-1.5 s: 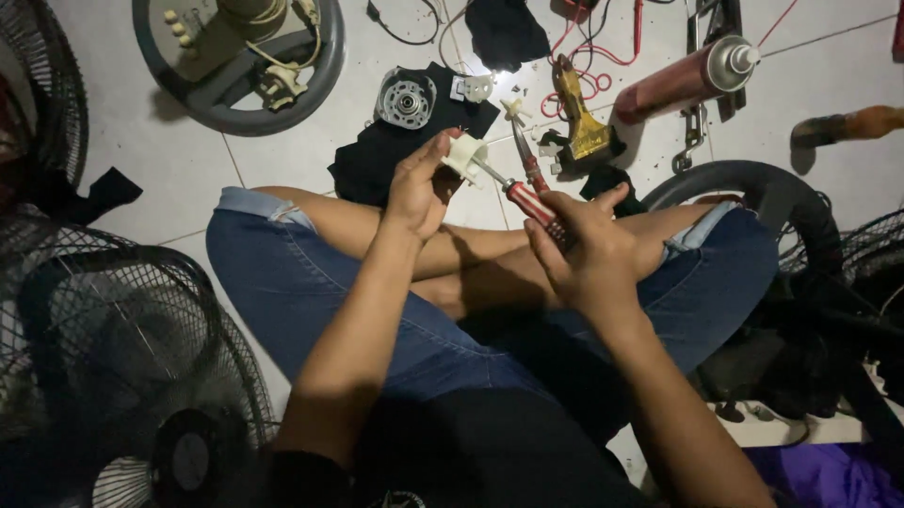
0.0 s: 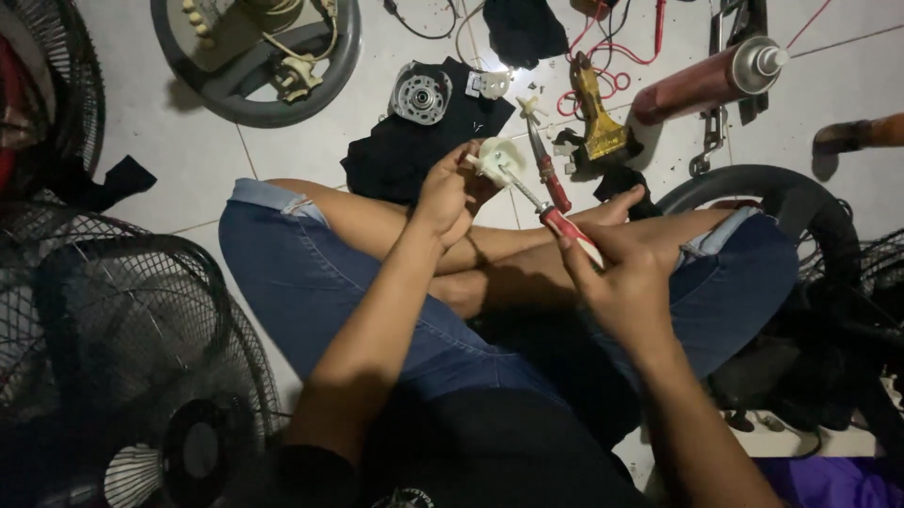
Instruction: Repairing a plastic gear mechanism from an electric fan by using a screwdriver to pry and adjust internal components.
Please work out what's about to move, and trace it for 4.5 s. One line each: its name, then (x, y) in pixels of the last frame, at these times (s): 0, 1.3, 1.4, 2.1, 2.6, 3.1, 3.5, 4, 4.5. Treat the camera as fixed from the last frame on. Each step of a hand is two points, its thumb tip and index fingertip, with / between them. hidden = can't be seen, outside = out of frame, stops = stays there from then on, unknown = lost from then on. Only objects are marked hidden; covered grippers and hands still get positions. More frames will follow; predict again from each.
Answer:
white plastic gearbox housing: (496, 161) (493, 170) (495, 170) (488, 170) (487, 169) (483, 171) (480, 170) (489, 172) (477, 170)

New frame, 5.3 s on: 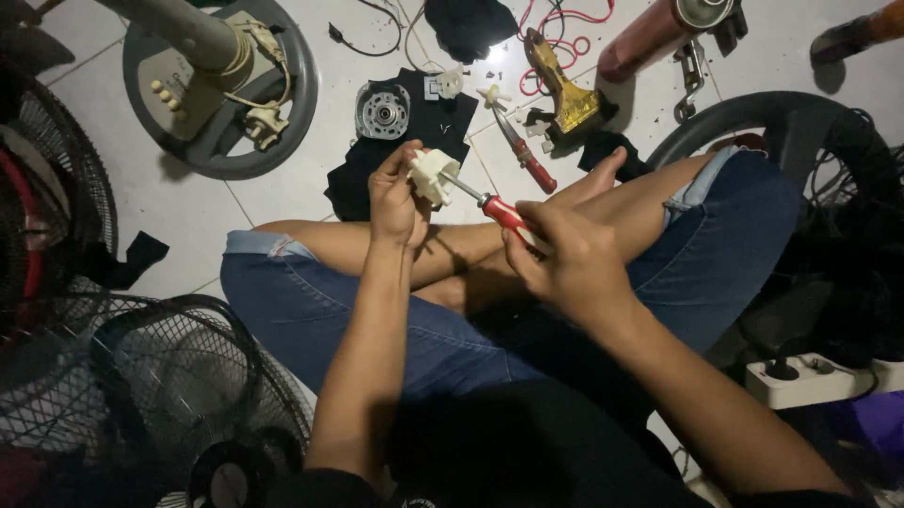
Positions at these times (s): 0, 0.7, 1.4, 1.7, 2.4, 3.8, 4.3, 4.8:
white plastic gearbox housing: (432, 175) (431, 179) (431, 179) (437, 189) (434, 209) (401, 182) stops
screwdriver with flag-pattern handle: (497, 210) (503, 212) (507, 209) (513, 220) (522, 247) (445, 230) stops
left hand: (408, 155)/(416, 145) (407, 157)/(413, 145) (404, 160)/(408, 149) (411, 166)/(414, 155) (396, 206)/(425, 147) (379, 173)/(377, 155) (376, 172)/(376, 153) (376, 157)/(391, 143)
right hand: (510, 232)/(517, 206) (529, 223)/(525, 224) (529, 246)/(532, 212) (524, 241)/(533, 224) (550, 251)/(532, 248) (459, 271)/(472, 237) (458, 259)/(470, 239) (456, 262)/(472, 236)

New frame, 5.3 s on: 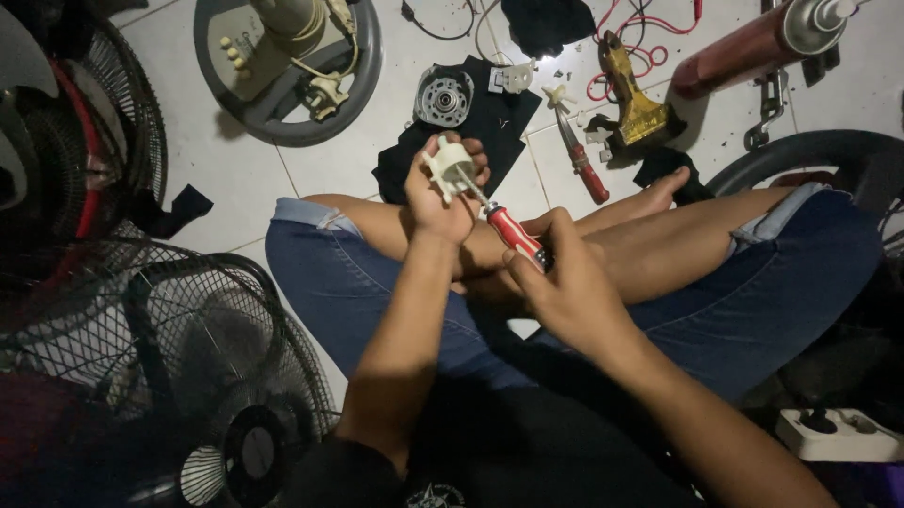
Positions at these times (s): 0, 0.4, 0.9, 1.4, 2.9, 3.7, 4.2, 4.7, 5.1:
white plastic gearbox housing: (451, 167) (450, 164) (449, 163) (447, 164) (446, 161) (452, 164) (457, 170) (471, 170) (480, 173)
screwdriver with flag-pattern handle: (501, 222) (500, 222) (506, 217) (506, 217) (508, 217) (502, 217) (660, 192) (579, 192) (522, 183)
left hand: (429, 139)/(451, 140) (426, 138)/(451, 135) (423, 137)/(448, 137) (421, 136)/(444, 137) (418, 136)/(443, 137) (420, 138)/(455, 133) (416, 145)/(469, 134) (425, 147)/(489, 129) (442, 157)/(489, 131)
right hand: (503, 260)/(520, 233) (504, 257)/(518, 237) (531, 243)/(520, 241) (528, 212)/(514, 239) (513, 246)/(523, 223) (513, 236)/(504, 259) (669, 228)/(667, 214) (587, 215)/(598, 193) (535, 197)/(541, 186)

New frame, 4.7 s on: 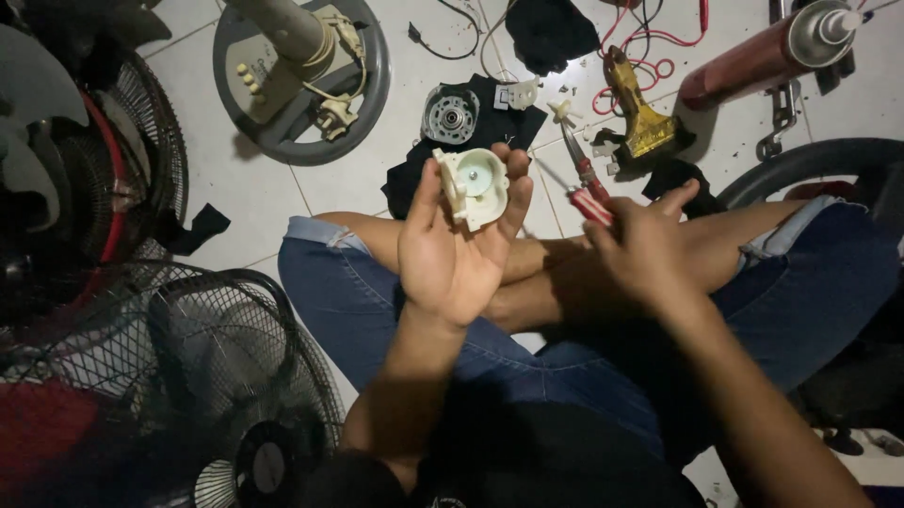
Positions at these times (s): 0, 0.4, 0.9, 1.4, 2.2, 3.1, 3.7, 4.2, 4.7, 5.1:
white plastic gearbox housing: (473, 186) (483, 188) (483, 193) (516, 196) (510, 185) (531, 166) (474, 172) (470, 177) (475, 158) (474, 151)
screwdriver with flag-pattern handle: (585, 203) (529, 194) (499, 203) stops
small white gear with shaft: (561, 113) (561, 113) (561, 113) (561, 113) (561, 113) (561, 113) (561, 113) (559, 115) (490, 160) (489, 154)
left hand: (428, 164)/(490, 147) (446, 173)/(491, 147) (453, 184)/(468, 152) (484, 204)/(484, 165) (486, 221)/(485, 197) (514, 192)/(515, 177) (455, 151)/(473, 146) (446, 151)/(468, 133) (454, 141)/(473, 128) (459, 148)/(472, 122)
right hand: (593, 227)/(604, 205) (542, 208)/(548, 197) (521, 213)/(545, 144) (511, 229)/(537, 163) (515, 205)/(533, 168) (528, 176)/(555, 156) (560, 131)/(563, 113) (568, 130)/(570, 114) (499, 163)/(498, 157) (499, 158)/(498, 153)

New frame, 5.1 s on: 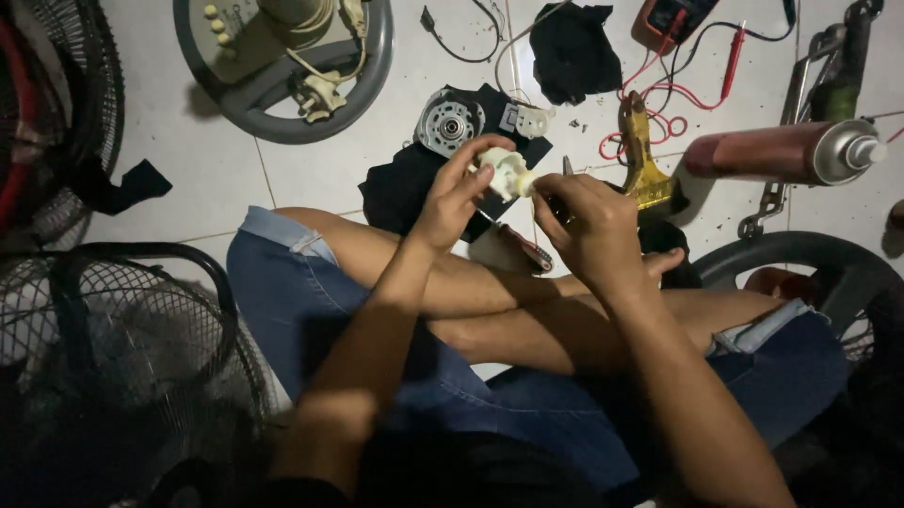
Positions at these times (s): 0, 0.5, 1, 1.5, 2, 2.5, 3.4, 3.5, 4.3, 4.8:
white plastic gearbox housing: (503, 172) (503, 178) (506, 182) (508, 183) (510, 179) (514, 180) (517, 183) (527, 184) (544, 171) (534, 179)
left hand: (488, 166)/(506, 138) (513, 199)/(508, 148) (519, 209)/(511, 151) (524, 209)/(515, 154) (526, 213)/(516, 156) (527, 209)/(518, 157) (511, 198)/(508, 152) (509, 195)/(508, 155) (499, 174)/(520, 174) (493, 160)/(500, 181)
right hand: (535, 192)/(536, 186) (540, 188)/(543, 181) (538, 190)/(538, 185) (540, 194)/(536, 192) (542, 189)/(540, 184) (540, 190)/(536, 181) (547, 222)/(554, 149) (529, 229)/(546, 149) (547, 190)/(570, 146) (523, 203)/(544, 152)

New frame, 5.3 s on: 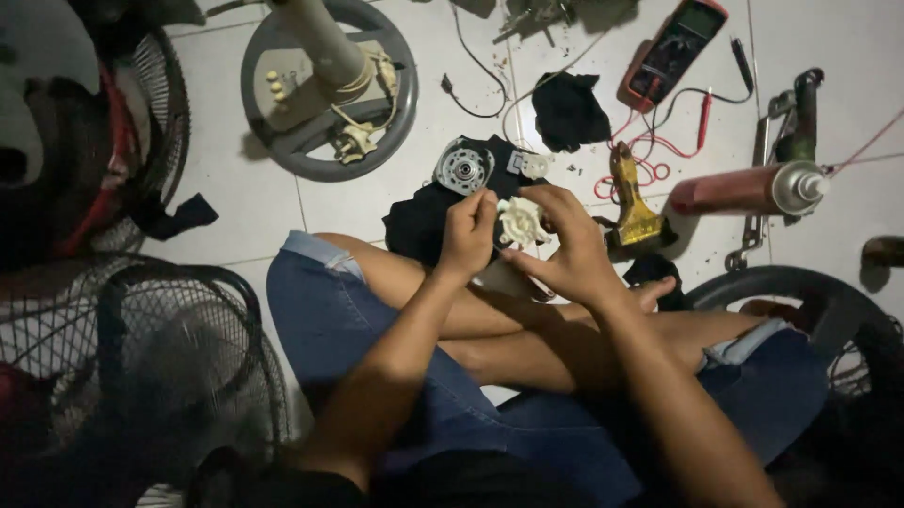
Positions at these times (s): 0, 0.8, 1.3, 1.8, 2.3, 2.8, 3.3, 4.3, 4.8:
white plastic gearbox housing: (520, 223) (534, 223) (535, 219) (532, 228) (540, 225) (540, 223) (544, 221) (541, 224) (538, 227)
left hand: (491, 195)/(492, 227) (491, 200)/(497, 229) (495, 197)/(497, 219) (491, 199)/(495, 224) (491, 214)/(500, 231) (499, 206)/(497, 227) (503, 218)/(499, 243) (500, 213)/(497, 235) (496, 204)/(496, 230)
right hand: (505, 247)/(521, 191) (517, 247)/(527, 193) (514, 242)/(523, 191) (518, 250)/(525, 200) (527, 248)/(534, 196) stops

